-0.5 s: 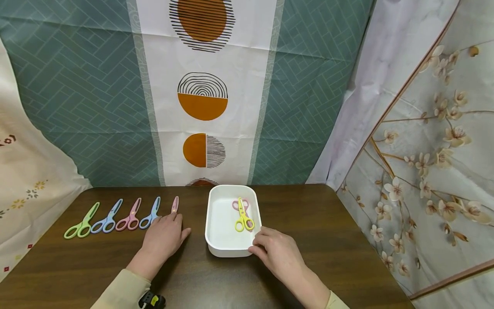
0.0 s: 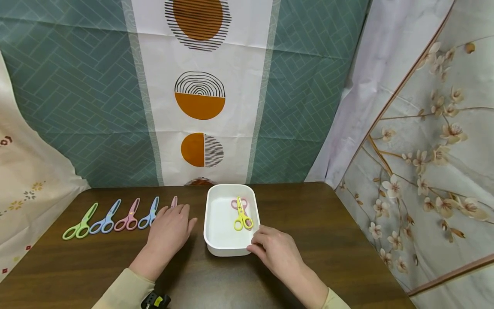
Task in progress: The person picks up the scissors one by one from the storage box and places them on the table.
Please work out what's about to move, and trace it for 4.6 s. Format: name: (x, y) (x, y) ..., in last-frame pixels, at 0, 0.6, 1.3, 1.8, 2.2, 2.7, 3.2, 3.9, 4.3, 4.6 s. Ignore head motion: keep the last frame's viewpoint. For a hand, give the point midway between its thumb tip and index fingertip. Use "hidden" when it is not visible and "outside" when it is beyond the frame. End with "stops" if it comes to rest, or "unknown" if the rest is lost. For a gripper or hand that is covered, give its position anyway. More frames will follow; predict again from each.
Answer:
left hand: (188, 214) (212, 215) (233, 223) (239, 226) (243, 227) (244, 230) (244, 232) (235, 230) (233, 229) (231, 227)

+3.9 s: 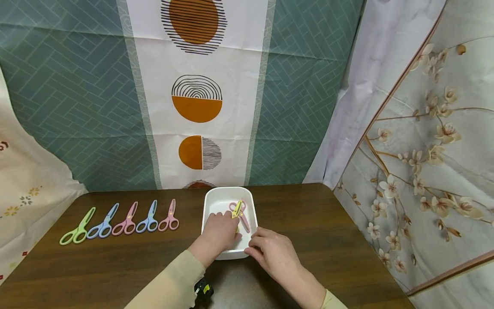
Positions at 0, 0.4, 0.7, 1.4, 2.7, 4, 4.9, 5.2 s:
yellow scissors: (235, 216) (233, 216) (232, 216) (234, 212) (232, 214) (218, 208) (200, 209) (189, 212)
left hand: (233, 233) (231, 232) (230, 229) (229, 224) (227, 226) (216, 222) (198, 222) (186, 226)

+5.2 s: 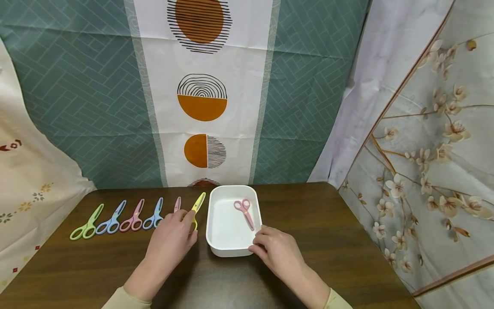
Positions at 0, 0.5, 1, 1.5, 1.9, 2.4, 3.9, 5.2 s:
yellow scissors: (194, 209) (178, 218) (161, 230) (149, 239) (138, 247) (133, 251) (127, 255) (92, 259)
left hand: (192, 223) (174, 232) (158, 245) (146, 254) (139, 261) (134, 266) (132, 272) (96, 281)

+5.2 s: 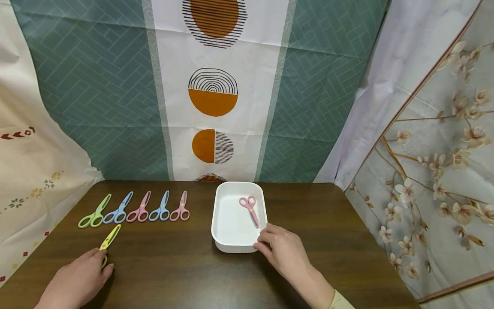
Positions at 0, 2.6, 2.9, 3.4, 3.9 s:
yellow scissors: (103, 247) (76, 248) (82, 246) (84, 250) (84, 250)
left hand: (103, 269) (70, 265) (76, 256) (104, 243) (134, 235)

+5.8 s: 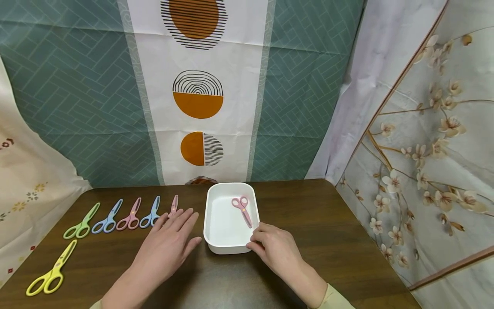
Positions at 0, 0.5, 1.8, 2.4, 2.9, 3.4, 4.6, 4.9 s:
left hand: (196, 226) (210, 222) (228, 218) (234, 216) (239, 215) (242, 213) (232, 215) (230, 218)

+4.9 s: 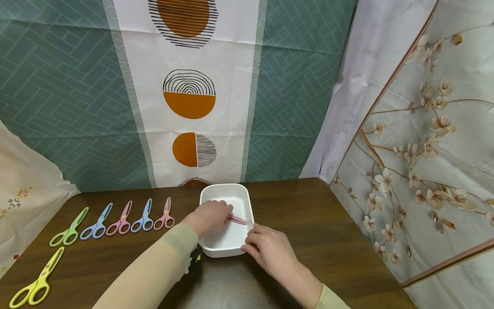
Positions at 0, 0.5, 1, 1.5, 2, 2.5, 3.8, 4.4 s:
small pink scissors: (231, 217) (230, 222) (229, 221) (230, 221) (230, 221) (229, 221) (223, 208) (213, 213)
left hand: (224, 220) (220, 221) (219, 225) (220, 225) (221, 227) (221, 227) (216, 219) (204, 221)

